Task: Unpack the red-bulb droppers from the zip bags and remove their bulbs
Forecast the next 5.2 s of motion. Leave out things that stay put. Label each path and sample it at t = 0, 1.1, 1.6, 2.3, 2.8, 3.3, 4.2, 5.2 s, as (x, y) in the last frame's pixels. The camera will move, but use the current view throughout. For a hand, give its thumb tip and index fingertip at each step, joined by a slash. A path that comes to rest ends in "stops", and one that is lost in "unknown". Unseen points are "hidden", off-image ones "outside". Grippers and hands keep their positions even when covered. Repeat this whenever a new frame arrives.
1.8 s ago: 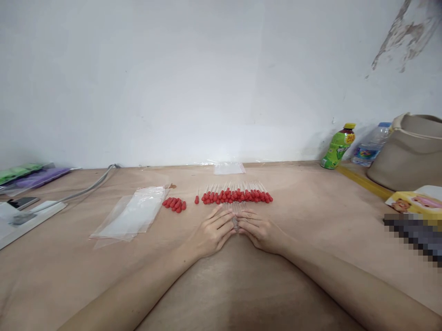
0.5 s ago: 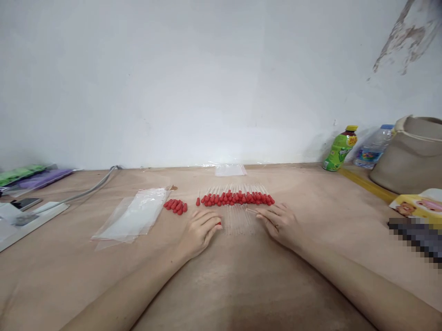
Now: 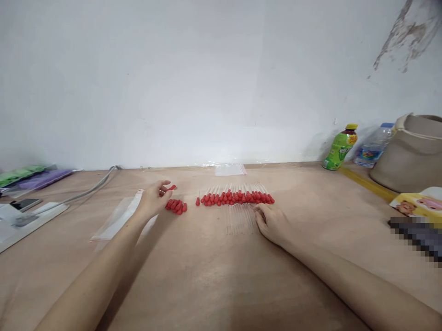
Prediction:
red dropper bulb: (172, 188) (192, 201) (192, 201) hidden hidden hidden hidden hidden
red dropper bulb: (198, 201) (198, 201) (198, 201) (197, 202) (192, 196) (224, 226) (228, 231) (225, 238)
clear glass dropper tube: (199, 193) (199, 193) (199, 193) (198, 193) (202, 189) (237, 223) (233, 231) (233, 238)
left hand: (172, 191)/(171, 183) (185, 202)/(186, 200) (191, 194)/(192, 196) (196, 202)/(195, 200) (192, 198)/(189, 199) (220, 229)/(222, 226) (229, 234)/(235, 229) (226, 240)/(231, 238)
right hand: (259, 212)/(255, 213) (246, 223)/(248, 215) (247, 223)/(248, 215) (247, 221)/(248, 213) (253, 213)/(252, 206) (246, 229)/(239, 214) (239, 234)/(230, 231) (245, 239)/(235, 235)

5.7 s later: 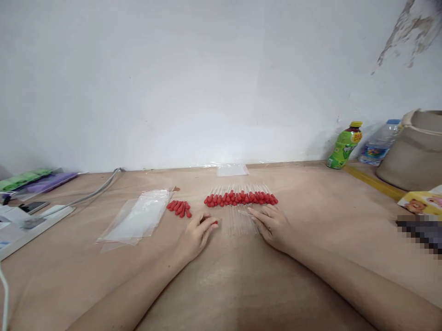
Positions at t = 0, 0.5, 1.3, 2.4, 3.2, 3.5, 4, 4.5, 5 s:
red dropper bulb: (215, 222) (180, 189) hidden hidden hidden hidden hidden hidden hidden
red dropper bulb: hidden (206, 202) (206, 202) (201, 195) (227, 227) (230, 230) (232, 236) (208, 224) (184, 218)
clear glass dropper tube: hidden hidden hidden (206, 188) (239, 227) (237, 230) (238, 237) (256, 219) (253, 211)
red dropper bulb: hidden hidden hidden (184, 226) (184, 226) (184, 226) (184, 226) (185, 220) (185, 214)
left hand: (213, 225)/(218, 220) (179, 193)/(179, 186) (189, 204)/(184, 208) (199, 199)/(200, 193) (224, 233)/(230, 224) (233, 233)/(237, 228) (232, 240)/(236, 238) (208, 226)/(212, 225) (188, 220)/(184, 229)
right hand: (256, 218)/(249, 210) (249, 217)/(246, 216) (244, 235)/(242, 217) (251, 221)/(248, 212) (246, 228)/(242, 226) (244, 233)/(239, 231) (245, 240)/(239, 240) (263, 225)/(255, 221) (257, 213)/(255, 216)

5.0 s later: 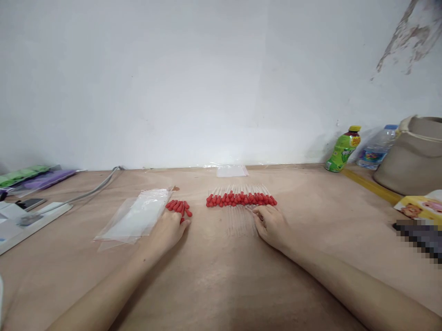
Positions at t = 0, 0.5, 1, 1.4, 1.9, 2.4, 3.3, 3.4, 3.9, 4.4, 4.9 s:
red dropper bulb: hidden hidden hidden (208, 203) (208, 202) (205, 192) (224, 234) (225, 235) (230, 236) (229, 241) (227, 243)
clear glass dropper tube: hidden hidden hidden hidden hidden (210, 185) (236, 233) (236, 234) (235, 236) (235, 241) (235, 243)
left hand: (187, 219)/(183, 228) (187, 209)/(185, 218) (195, 199)/(190, 204) (191, 199)/(187, 200) (207, 197)/(203, 198) (204, 195)/(202, 200) (228, 239)/(231, 226) (230, 239)/(233, 231) (231, 239)/(236, 232) (230, 242)/(233, 239) (229, 246)/(232, 244)
right hand: (256, 214)/(254, 217) (242, 231)/(245, 216) (247, 226)/(249, 215) (248, 223)/(250, 214) (249, 222)/(251, 214) (250, 220)/(251, 212) (243, 235)/(237, 231) (242, 235)/(237, 231) (240, 238)/(232, 236) (241, 242)/(237, 241) (246, 245)/(239, 243)

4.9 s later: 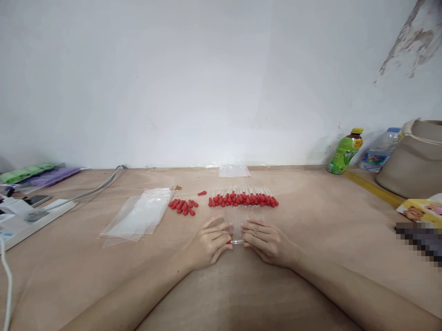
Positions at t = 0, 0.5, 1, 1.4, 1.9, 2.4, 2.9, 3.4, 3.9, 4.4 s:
red dropper bulb: (229, 242) (192, 198) hidden hidden hidden hidden hidden hidden hidden hidden
clear glass dropper tube: (238, 242) (250, 211) (251, 208) (252, 209) (253, 209) (250, 209) hidden hidden hidden hidden
left hand: (231, 245)/(234, 243) (192, 202)/(198, 200) (195, 199)/(193, 197) (198, 189)/(196, 190) (199, 190)/(197, 189) (191, 194)/(194, 198) (233, 240)/(241, 222) (218, 210)/(220, 206) (218, 197)/(219, 197) (212, 212)/(215, 209)
right hand: (248, 244)/(241, 243) (260, 219)/(252, 211) (261, 216)/(253, 211) (261, 215)/(254, 211) (261, 216)/(254, 212) (259, 216)/(253, 214) (246, 229)/(246, 217) (261, 239)/(257, 211) (262, 240)/(256, 212) (262, 218)/(259, 206)

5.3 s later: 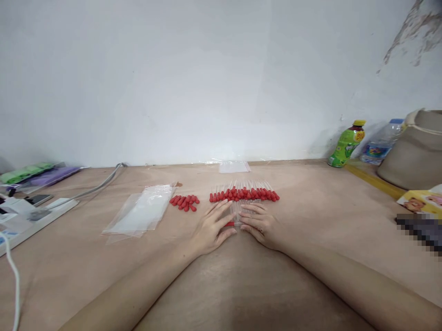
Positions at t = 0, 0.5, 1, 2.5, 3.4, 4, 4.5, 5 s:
red dropper bulb: (231, 223) (234, 226) (231, 228) (174, 195) hidden hidden hidden hidden
clear glass dropper tube: (238, 223) (239, 226) (239, 229) (242, 212) hidden hidden hidden hidden
red dropper bulb: hidden hidden (211, 198) (211, 198) (210, 196) (209, 192) (230, 223) (234, 222)
clear glass dropper tube: hidden hidden hidden hidden hidden (218, 182) (242, 222) (241, 222)
left hand: (233, 230)/(238, 215) (233, 228)/(240, 219) (233, 231)/(235, 228) (186, 194)/(182, 196) (212, 201)/(207, 202) (205, 199)/(206, 198) (219, 226)/(227, 222) (237, 226)/(242, 217)
right hand: (243, 226)/(238, 222) (243, 228)/(236, 225) (247, 229)/(240, 228) (237, 227)/(239, 211) (251, 210)/(249, 207) (255, 208)/(251, 198) (246, 225)/(241, 218) (245, 224)/(239, 221)

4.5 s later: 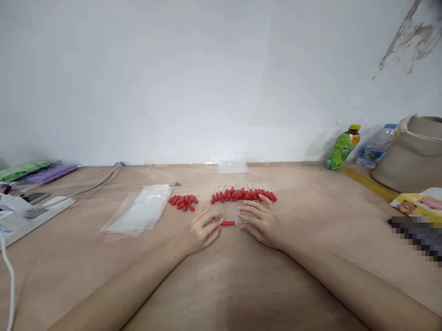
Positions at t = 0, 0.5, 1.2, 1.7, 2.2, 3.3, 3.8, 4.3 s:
red dropper bulb: (228, 223) (232, 222) (233, 227) (230, 228) (229, 232) (168, 193) hidden hidden
clear glass dropper tube: (240, 222) (239, 223) (238, 227) (237, 228) (238, 232) (238, 214) hidden hidden
left hand: (217, 226)/(225, 222) (235, 226)/(240, 218) (233, 229)/(238, 225) (231, 232)/(235, 228) (231, 235)/(235, 232) (175, 192)/(171, 192) (170, 187)/(168, 190) (220, 198)/(215, 197)
right hand: (243, 225)/(239, 218) (243, 224)/(237, 221) (243, 229)/(237, 226) (245, 231)/(238, 227) (249, 234)/(240, 231) (239, 216)/(237, 215) (235, 221)/(237, 215) (251, 215)/(252, 219)

